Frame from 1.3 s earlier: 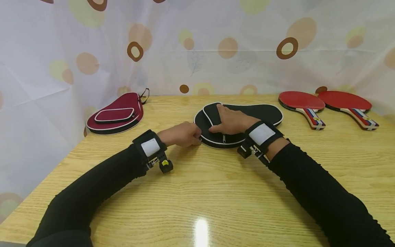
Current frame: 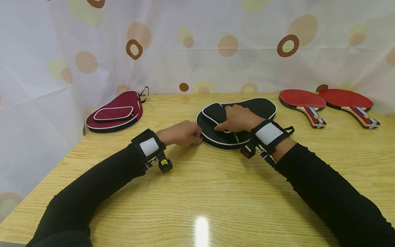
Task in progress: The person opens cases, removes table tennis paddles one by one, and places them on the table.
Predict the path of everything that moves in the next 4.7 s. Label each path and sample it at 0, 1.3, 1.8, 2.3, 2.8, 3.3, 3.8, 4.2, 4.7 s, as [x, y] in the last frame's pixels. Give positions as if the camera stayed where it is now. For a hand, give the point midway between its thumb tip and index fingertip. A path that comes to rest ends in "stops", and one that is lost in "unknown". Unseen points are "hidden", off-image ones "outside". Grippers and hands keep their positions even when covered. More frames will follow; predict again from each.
black paddle case with white piping: [233, 123] [230, 124] [229, 124] [227, 127] [228, 128] [228, 128] [226, 128] [226, 128] [230, 128]
right hand: [225, 121] [230, 121] [234, 123] [235, 120] [236, 120] [239, 124] [228, 121] [221, 129] [229, 133]

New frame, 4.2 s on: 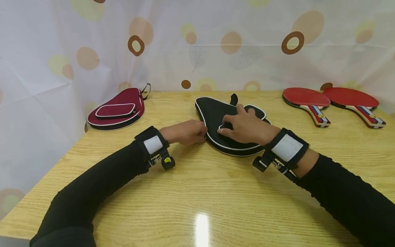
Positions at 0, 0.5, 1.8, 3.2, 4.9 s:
black paddle case with white piping: [229, 126] [232, 127] [238, 125] [238, 123] [239, 119]
left hand: [206, 139] [208, 137] [198, 133] [197, 132] [208, 145]
right hand: [224, 127] [231, 131] [249, 123] [250, 116] [258, 107]

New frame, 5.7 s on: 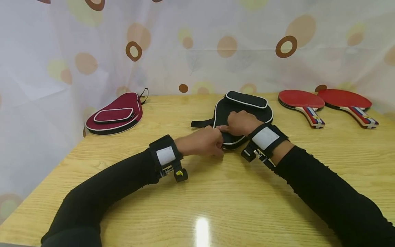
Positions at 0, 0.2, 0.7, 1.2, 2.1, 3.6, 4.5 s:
black paddle case with white piping: [242, 117] [242, 117] [239, 117] [236, 118] [233, 118] [232, 119] [225, 106]
left hand: [221, 150] [222, 151] [219, 149] [220, 150] [217, 147] [219, 143] [233, 109]

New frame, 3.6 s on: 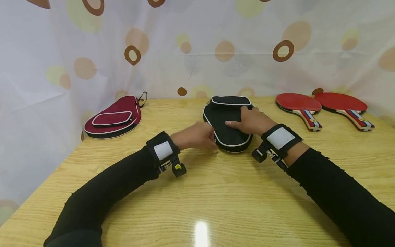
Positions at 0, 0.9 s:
black paddle case with white piping: [230, 122] [223, 109]
left hand: [217, 146] [231, 112]
right hand: [238, 116] [234, 87]

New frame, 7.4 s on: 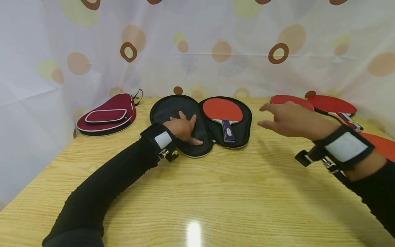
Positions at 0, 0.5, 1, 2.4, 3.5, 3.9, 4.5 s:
red paddle with dark blue handle: [223, 115] [220, 112] [222, 112] [249, 106] [317, 127] [326, 138] [326, 151]
right hand: [263, 120] [228, 113] [224, 125] [254, 119] [319, 143] [329, 154] [331, 167]

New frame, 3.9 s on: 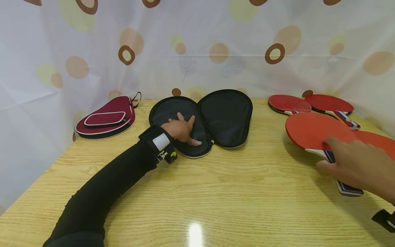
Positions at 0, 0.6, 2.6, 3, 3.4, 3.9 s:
red paddle with dark blue handle: [322, 137] [322, 150] [323, 156] [319, 158] stops
right hand: [325, 153] [328, 166] [327, 167] [324, 153] [298, 125] unknown

